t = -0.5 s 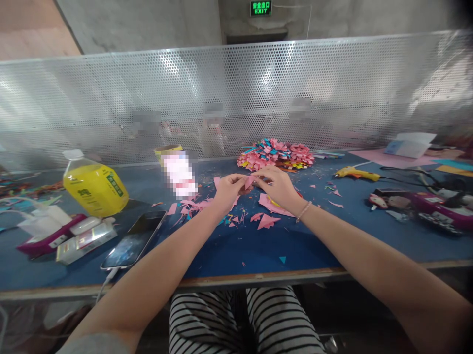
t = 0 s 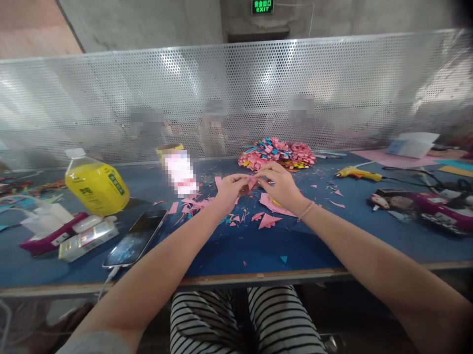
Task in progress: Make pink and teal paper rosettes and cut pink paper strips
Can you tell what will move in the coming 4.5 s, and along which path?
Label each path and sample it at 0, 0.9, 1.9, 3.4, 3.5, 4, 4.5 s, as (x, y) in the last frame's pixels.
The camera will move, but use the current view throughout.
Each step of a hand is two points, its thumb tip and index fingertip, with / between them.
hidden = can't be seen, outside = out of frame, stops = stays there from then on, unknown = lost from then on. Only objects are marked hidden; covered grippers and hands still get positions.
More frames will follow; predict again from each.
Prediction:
left hand: (253, 180)/(254, 179) (252, 182)/(254, 183) (253, 179)/(254, 180) (255, 189)/(254, 192) (256, 188)/(254, 192) (255, 183)/(253, 184) (253, 183)/(250, 181)
right hand: (259, 179)/(254, 180) (260, 184)/(254, 188) (262, 184)/(255, 188) (259, 182)/(251, 179) (259, 182)/(251, 177) (265, 175)/(253, 171) (258, 183)/(252, 181)

